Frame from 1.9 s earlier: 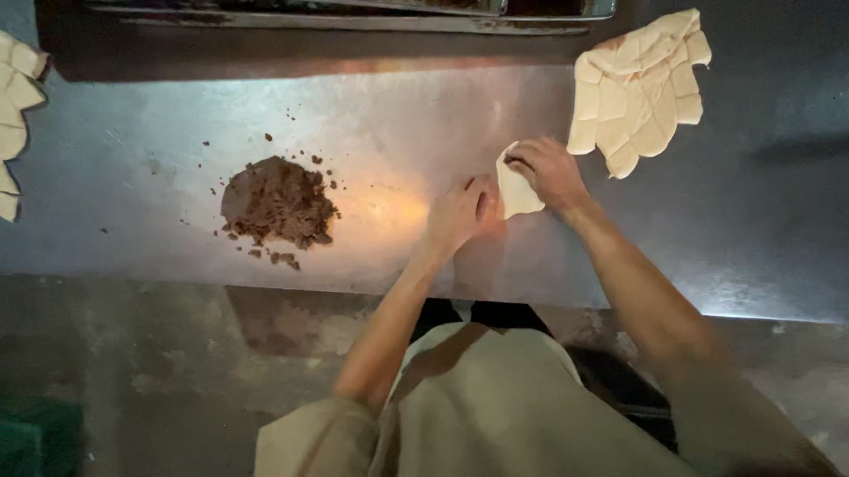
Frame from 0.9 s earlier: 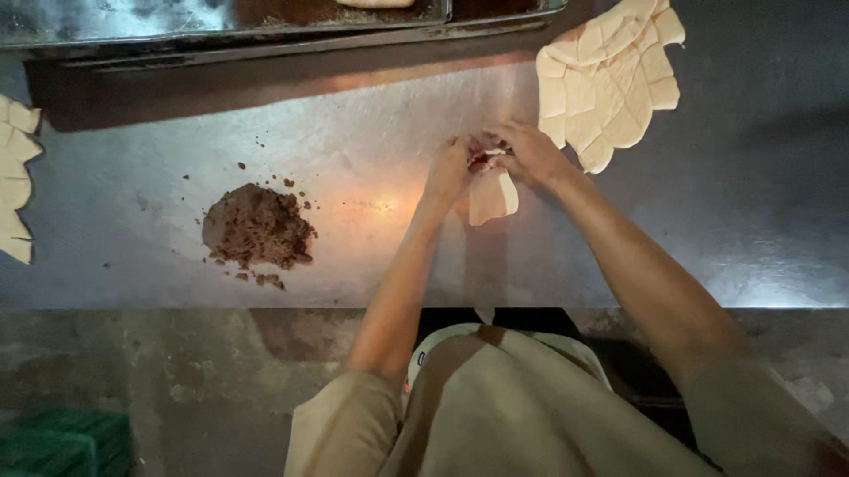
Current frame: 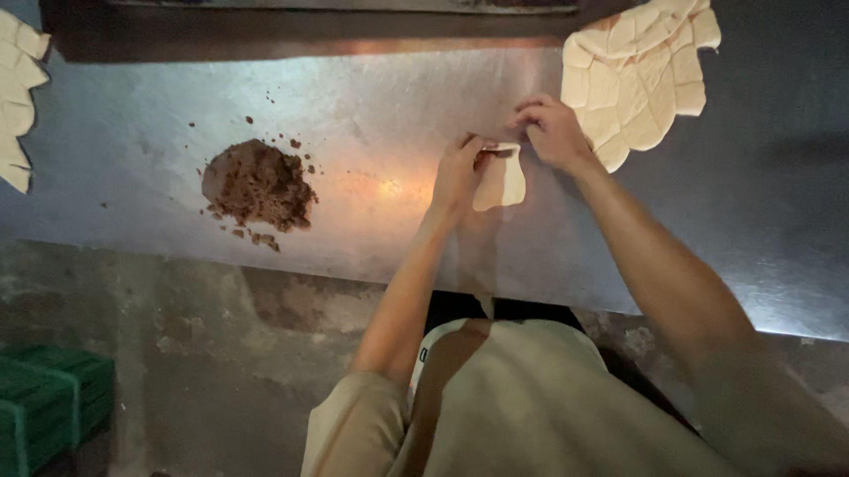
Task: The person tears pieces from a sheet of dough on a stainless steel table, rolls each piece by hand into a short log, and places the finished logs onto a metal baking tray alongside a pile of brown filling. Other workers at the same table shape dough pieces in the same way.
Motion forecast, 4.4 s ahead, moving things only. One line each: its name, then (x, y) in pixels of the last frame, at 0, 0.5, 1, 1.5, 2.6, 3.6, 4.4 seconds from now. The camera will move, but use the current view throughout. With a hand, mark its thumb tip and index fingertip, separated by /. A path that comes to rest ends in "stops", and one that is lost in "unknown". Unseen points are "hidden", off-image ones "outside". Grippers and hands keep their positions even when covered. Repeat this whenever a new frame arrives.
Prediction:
left hand: (486, 155)/(492, 143) (496, 150)/(501, 138) (490, 191)/(496, 163) (489, 200)/(497, 175) (485, 214)/(491, 200) (440, 213)/(439, 185) (347, 239)/(353, 228)
right hand: (524, 130)/(509, 125) (509, 154)/(509, 136) (521, 187)/(506, 164) (519, 196)/(509, 178) (512, 208)/(512, 198) (476, 135)/(492, 91) (501, 121)/(533, 107)

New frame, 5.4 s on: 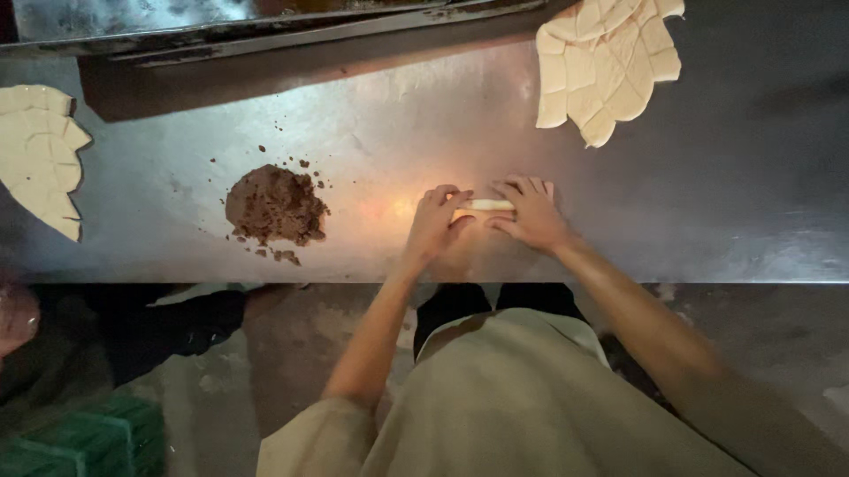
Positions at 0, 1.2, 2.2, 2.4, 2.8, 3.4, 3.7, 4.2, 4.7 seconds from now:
dough piece rolled into a log: (487, 205) hidden outside outside outside stops
dough piece rolled into a log: (597, 129) (597, 129) (597, 129) (597, 129) (597, 129) (719, 176) (715, 134) (705, 149) (773, 173)
left hand: (473, 218)/(473, 190) (403, 197)/(398, 181) (414, 213)/(412, 195) (412, 211)/(412, 195) (405, 208)/(404, 192) (435, 186)/(433, 169) (664, 152)/(663, 140) (640, 154)/(645, 133) (739, 211)/(746, 203)
right hand: (488, 223)/(493, 184) outside outside outside (567, 163)/(571, 162) (669, 167)/(666, 149) (683, 149)/(687, 126) (681, 130)/(678, 124) (780, 240)/(768, 248)

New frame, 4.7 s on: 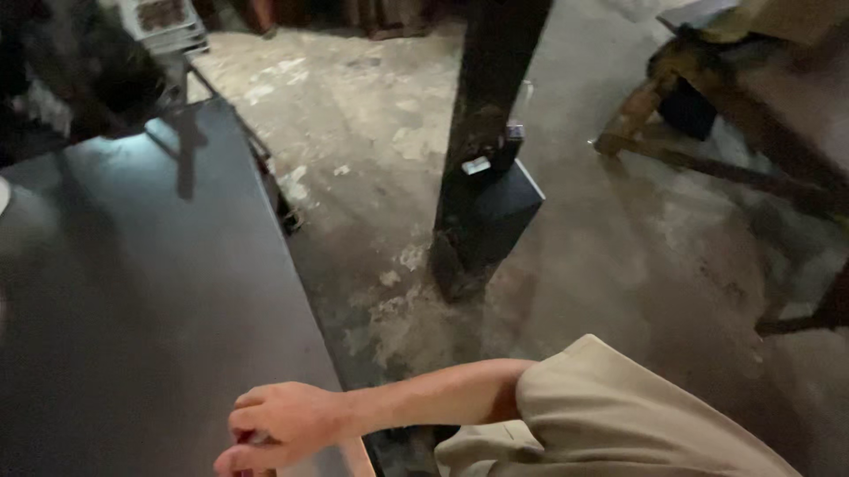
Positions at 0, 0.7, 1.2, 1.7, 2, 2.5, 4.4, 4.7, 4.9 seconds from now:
dough piece rolled into a log: outside (195, 453) outside outside outside outside hidden outside outside
left hand: (253, 415)/(249, 407) (224, 455)/(224, 445) outside outside outside outside outside outside outside
right hand: (237, 462)/(254, 442) (168, 439)/(169, 442) unknown

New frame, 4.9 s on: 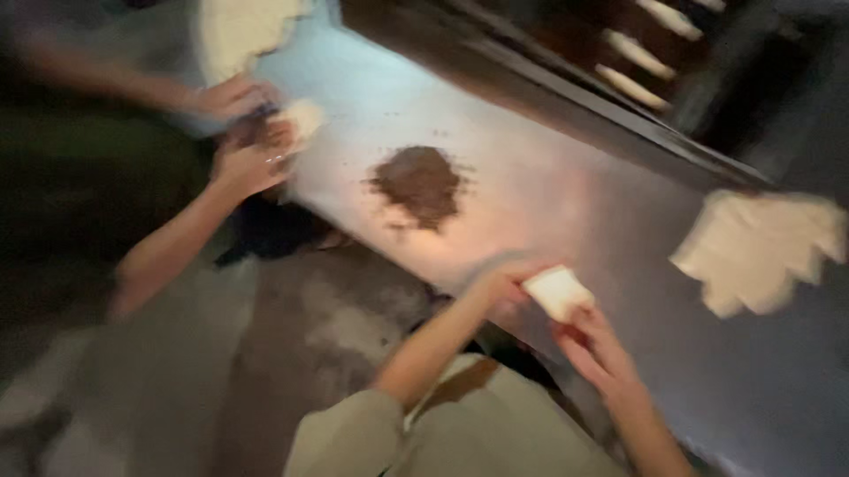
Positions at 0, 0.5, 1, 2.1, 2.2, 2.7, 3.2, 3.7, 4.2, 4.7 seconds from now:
dough piece rolled into a log: (557, 291) (565, 280) (621, 265) (612, 271) stops
pinch of brown filling: hidden hidden hidden hidden hidden (462, 216) (481, 206) (477, 206) (489, 211) (482, 206)
left hand: (563, 253)/(571, 268) (539, 249)/(551, 264) (575, 270)/(579, 266) (550, 330)/(554, 317) (510, 309)/(515, 299) (448, 275)/(459, 269) (441, 274)/(452, 268) (438, 277)/(447, 270) (450, 281)/(458, 275) (446, 284)/(455, 277)
right hand: (577, 313)/(570, 293) (605, 285)/(598, 272) (569, 323)/(603, 292) (483, 235)/(483, 224) (461, 231)/(462, 216) (456, 224)/(459, 205) (473, 214)/(479, 195) (478, 206)/(473, 190) (489, 209)/(490, 200) (473, 214)/(477, 203)

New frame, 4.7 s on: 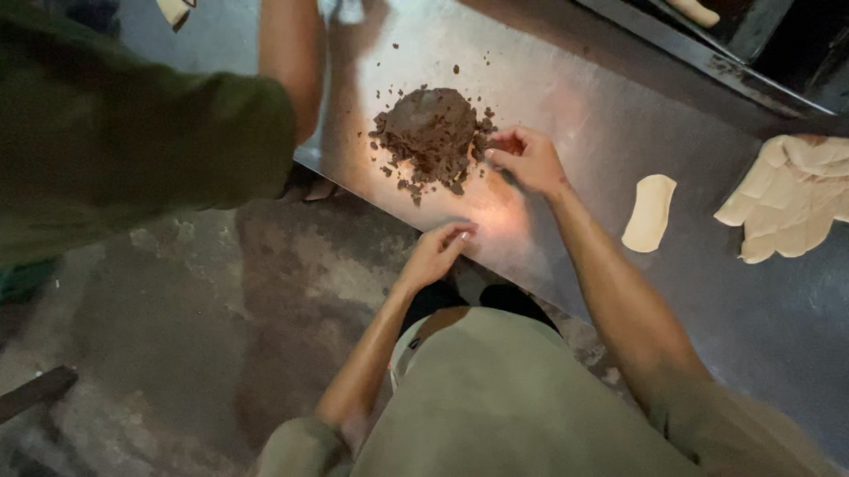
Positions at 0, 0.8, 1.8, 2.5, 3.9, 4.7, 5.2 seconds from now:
dough piece rolled into a log: (649, 213) (649, 213) (658, 222) (652, 222) (654, 223) (651, 231) (643, 241)
pinch of brown filling: (500, 146) (499, 150) (662, 193) (653, 190) hidden hidden hidden
left hand: (464, 239)/(473, 229) (475, 253)/(480, 243) (646, 206)/(652, 189) (655, 195)/(657, 178) (624, 246)/(642, 224) (623, 259)/(644, 236) (621, 265)/(638, 246)
right hand: (490, 156)/(493, 142) (495, 147)/(492, 138) (665, 202)/(670, 184) (669, 196)/(677, 177) (652, 251)/(655, 230) (644, 263)/(648, 240) (638, 273)/(643, 253)

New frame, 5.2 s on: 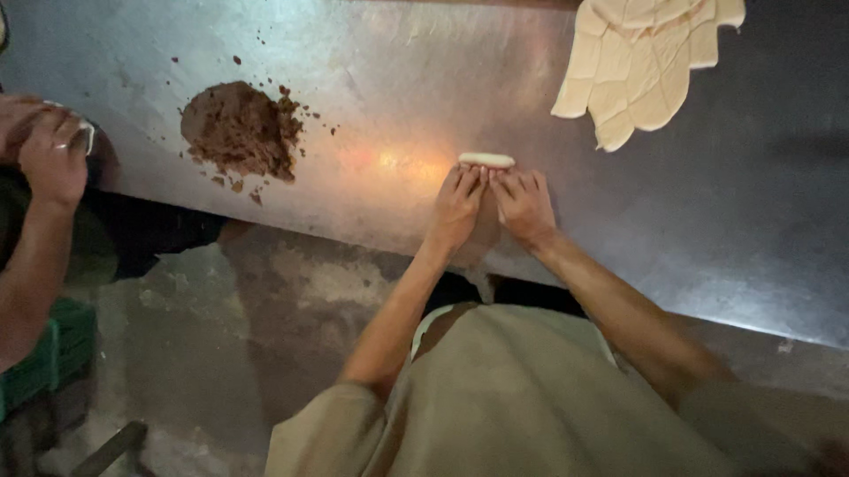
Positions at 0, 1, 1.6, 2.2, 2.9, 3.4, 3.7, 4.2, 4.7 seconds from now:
dough piece rolled into a log: (486, 160) (488, 142) (501, 139) (514, 136) (489, 157) (496, 150) (491, 172) (511, 144) (515, 141)
left hand: (476, 193)/(484, 167) (474, 157)/(475, 137) (378, 196)/(379, 170) (329, 205)/(336, 193) (465, 167)/(465, 136) (356, 203)/(361, 185) (353, 203)/(361, 193) (362, 213)/(370, 203) (353, 218)/(362, 210)
right hand: (497, 195)/(490, 174) (500, 155)/(502, 136) (467, 116)/(501, 75) (510, 67)/(535, 70) (508, 166)/(510, 143) (488, 94)/(520, 69) (483, 109)/(517, 90) (512, 73)/(551, 52) (531, 63)/(576, 41)

